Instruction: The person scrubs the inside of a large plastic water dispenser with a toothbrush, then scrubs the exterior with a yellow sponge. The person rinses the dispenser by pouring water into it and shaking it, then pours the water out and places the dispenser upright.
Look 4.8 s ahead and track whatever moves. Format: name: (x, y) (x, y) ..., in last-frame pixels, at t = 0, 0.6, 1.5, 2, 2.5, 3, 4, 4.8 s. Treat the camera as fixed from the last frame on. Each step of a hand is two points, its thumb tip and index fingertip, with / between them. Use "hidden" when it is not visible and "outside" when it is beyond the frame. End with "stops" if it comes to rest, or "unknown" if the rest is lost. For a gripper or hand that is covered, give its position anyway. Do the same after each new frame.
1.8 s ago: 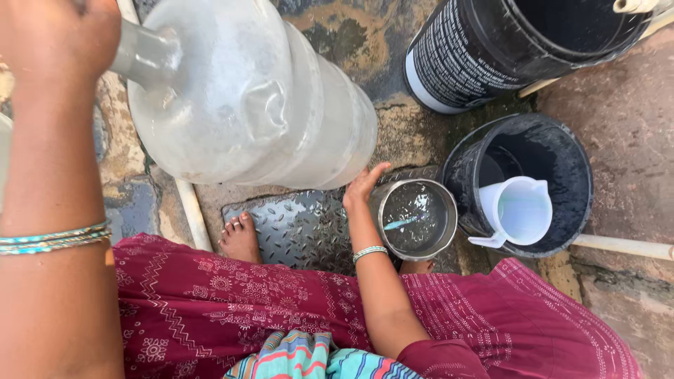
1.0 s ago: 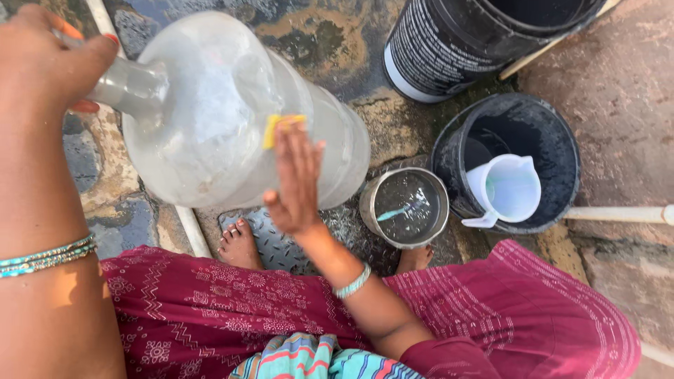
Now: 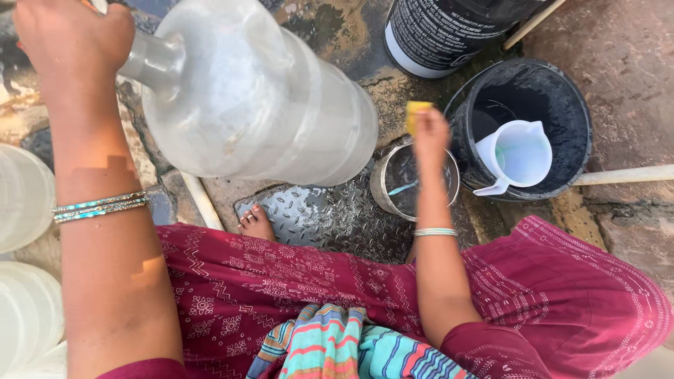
large clear plastic water jug: (263, 97) (272, 81) (260, 74) (260, 83) (267, 80) (269, 82) (279, 71) (285, 67)
yellow sponge: (418, 115) (340, 71) (361, 78) (365, 87) (251, 115) (256, 121) (359, 70) (361, 76)
left hand: (83, 12)/outside (141, 24)/outside (111, 12)/(89, 3) (144, 21)/outside (170, 4)/outside (198, 9)/(191, 6) (199, 14)/(190, 14) (169, 22)/(149, 14)
right hand: (414, 116)/(415, 119) (334, 101)/(337, 74) (369, 88)/(359, 70) (366, 90)/(363, 67) (247, 190)/(238, 118) (259, 172)/(246, 118) (366, 93)/(365, 65) (403, 99)/(372, 106)

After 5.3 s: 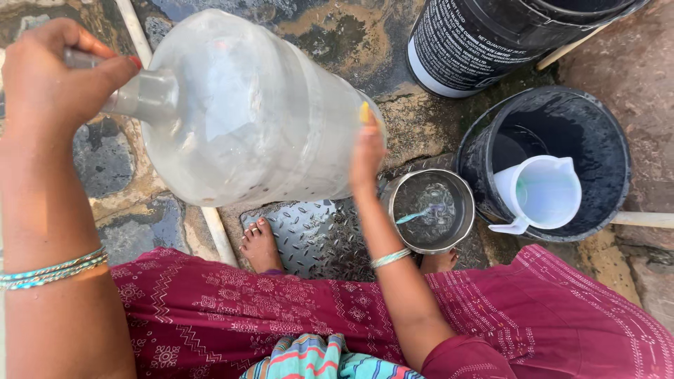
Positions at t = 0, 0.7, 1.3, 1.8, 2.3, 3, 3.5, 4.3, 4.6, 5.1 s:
large clear plastic water jug: (263, 114) (256, 114) (256, 106) (257, 109) (252, 120) (253, 121) (243, 115) (235, 126) (242, 129) (239, 142)
yellow sponge: (364, 114) (323, 114) (355, 118) (388, 117) (387, 134) (364, 145) (314, 138) (238, 37) (253, 187) (240, 63)
left hand: (131, 66)/(102, 62) (127, 60)/(99, 59) (115, 58)/(88, 52) (107, 67)/(87, 60) (99, 64)/(72, 80) (88, 57)/(76, 58) (75, 55)/(89, 42) (131, 59)/(118, 58) (144, 48)/(129, 51) (168, 54)/(150, 57)
right hand: (368, 125)/(366, 112) (314, 169)/(332, 122) (344, 144)/(351, 114) (398, 123)/(385, 122) (417, 136)/(382, 132) (331, 172)/(360, 137) (286, 188)/(313, 139) (261, 65)/(244, 34) (228, 248)/(231, 184) (220, 137)/(221, 77)

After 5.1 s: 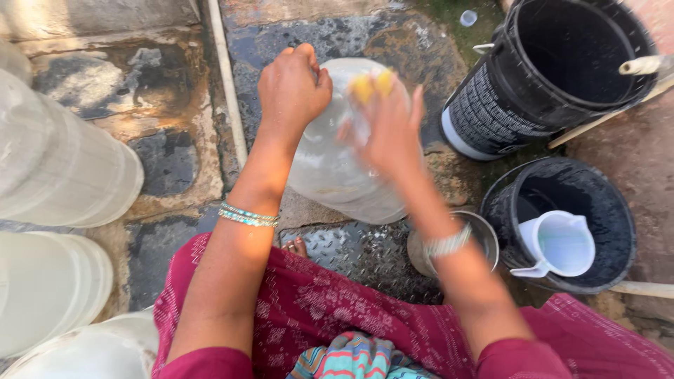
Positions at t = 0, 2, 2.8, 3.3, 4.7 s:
large clear plastic water jug: (351, 142) (340, 129) (341, 121) (344, 129) (337, 133)
yellow sponge: (372, 85) (424, 151) (415, 145) (407, 139) hidden
left hand: (322, 72)/(310, 72) (249, 62)/(249, 57) (240, 71)/(243, 65) (269, 75)/(240, 72) (237, 75)/(235, 68)
right hand: (341, 135)/(352, 93) (440, 145)/(426, 148) (441, 161)/(407, 169) (405, 154)/(404, 138) (433, 173)/(407, 180)

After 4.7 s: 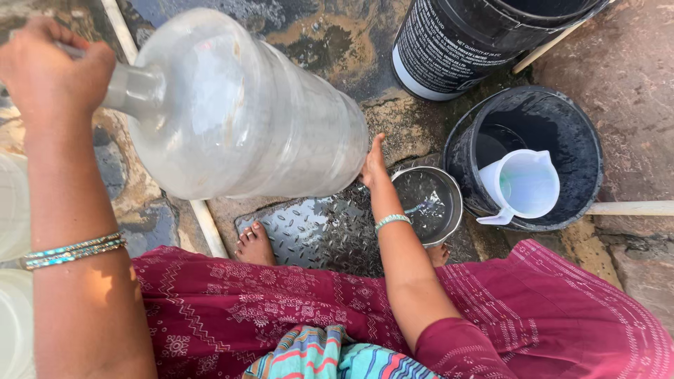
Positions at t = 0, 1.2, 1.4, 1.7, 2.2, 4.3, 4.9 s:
yellow sponge: hidden (268, 122) (256, 132) (353, 126) (363, 147) (244, 171) (286, 158)
left hand: (84, 63)/(77, 53) (94, 57)/(86, 53) (96, 57)/(85, 54) (78, 57)/(70, 52) (72, 61)/(66, 54) (119, 52)/(104, 46) (243, 76)/(203, 54)
right hand: (383, 131)/(360, 142) (260, 169)/(269, 147) (254, 181)/(279, 142) (340, 142)/(352, 124) (359, 153)/(363, 144) (256, 228)/(275, 163) (266, 231)/(286, 158)

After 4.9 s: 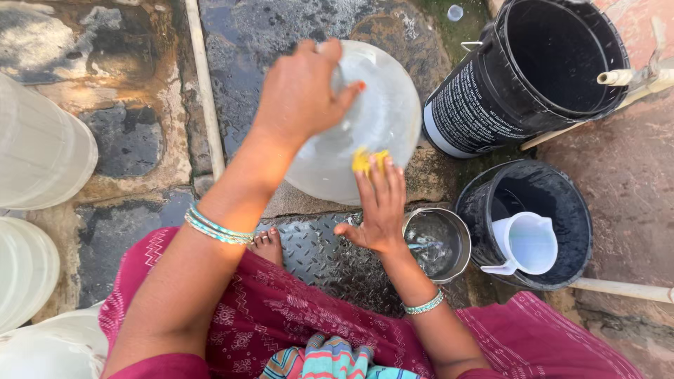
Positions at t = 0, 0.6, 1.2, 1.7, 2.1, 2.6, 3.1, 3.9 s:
large clear plastic water jug: (348, 122) (352, 122) (339, 115) (339, 119) (319, 130) (287, 128) (313, 139) (312, 106)
yellow sponge: (369, 161) (399, 126) (363, 146) (334, 163) (384, 140) (399, 133) (411, 126) (380, 127)
left hand: (357, 86)/(330, 62) (393, 124)/(398, 91) (388, 99)/(378, 73) (378, 96)/(357, 75) (286, 117)/(289, 93) (186, 50)/(166, 56) (303, 103)/(284, 74) (376, 113)/(378, 95)
right hand: (336, 221)/(367, 161) (344, 178)/(377, 133) (289, 195)/(307, 146) (312, 207)/(341, 155) (391, 160)/(388, 139) (394, 160)/(382, 163) (391, 131)/(406, 131) (389, 139)/(373, 130)

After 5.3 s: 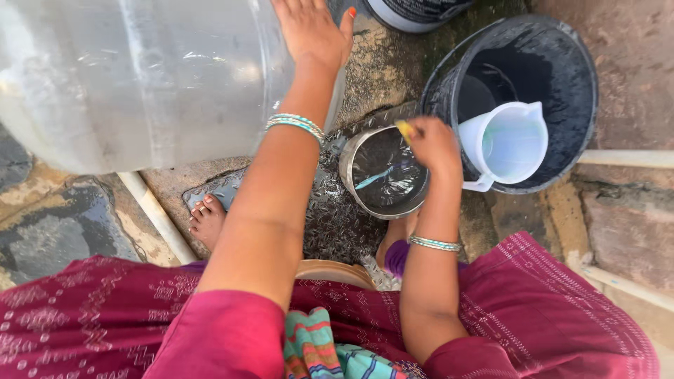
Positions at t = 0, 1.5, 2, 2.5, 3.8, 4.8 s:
large clear plastic water jug: hidden (158, 62) (221, 93) (250, 100) (256, 83) (262, 78)
yellow sponge: (405, 130) outside outside (274, 29) (331, 55) (207, 125)
right hand: (408, 134)/(406, 128) (242, 23)/outside outside (253, 51)/(277, 9) (313, 86)/(338, 49) (196, 175)/(197, 132)

